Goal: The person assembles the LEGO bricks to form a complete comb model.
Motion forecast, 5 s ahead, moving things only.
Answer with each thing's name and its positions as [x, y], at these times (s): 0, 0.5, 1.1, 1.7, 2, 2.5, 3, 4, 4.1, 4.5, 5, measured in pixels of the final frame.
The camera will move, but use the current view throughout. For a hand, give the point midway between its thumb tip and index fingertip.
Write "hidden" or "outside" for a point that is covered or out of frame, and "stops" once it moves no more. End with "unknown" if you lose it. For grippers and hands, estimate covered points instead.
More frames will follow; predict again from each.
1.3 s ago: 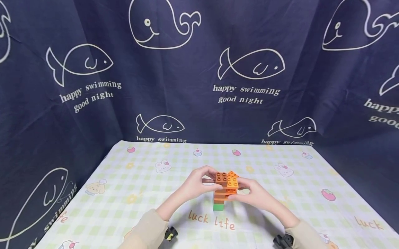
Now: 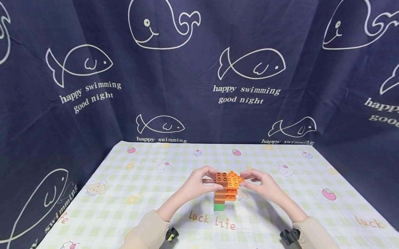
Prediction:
flat orange LEGO plate: [236, 176] [236, 176] [236, 176] [235, 176] [235, 176] [236, 178] [237, 180] [240, 178] [241, 178] [246, 174] [248, 167]
right hand: [245, 180] [244, 175] [242, 175] [244, 178] [244, 179] [244, 183] [245, 184] [245, 181] [245, 180] [250, 175] [252, 168]

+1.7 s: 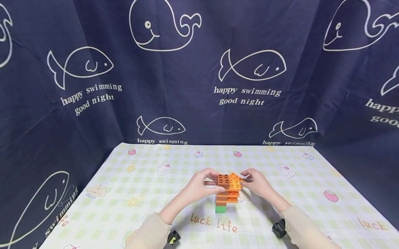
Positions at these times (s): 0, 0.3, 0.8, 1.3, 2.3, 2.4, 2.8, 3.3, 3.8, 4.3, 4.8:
flat orange LEGO plate: [237, 178] [237, 178] [238, 180] [239, 181] [242, 180] [242, 179] [247, 175] [250, 168] [245, 168] [241, 170] [234, 175]
right hand: [245, 179] [245, 181] [246, 184] [246, 186] [246, 183] [246, 181] [251, 176] [253, 169] [248, 169] [243, 170] [236, 176]

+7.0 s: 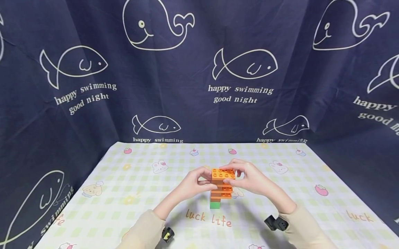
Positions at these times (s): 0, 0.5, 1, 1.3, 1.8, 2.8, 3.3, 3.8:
flat orange LEGO plate: [223, 174] [224, 174] [224, 174] [223, 174] [223, 173] [220, 167] [215, 164] [214, 165]
left hand: [219, 182] [219, 182] [219, 183] [219, 182] [219, 182] [215, 176] [211, 174] [210, 173]
right hand: [226, 177] [226, 177] [226, 176] [227, 175] [232, 176] [233, 168] [227, 165] [226, 166]

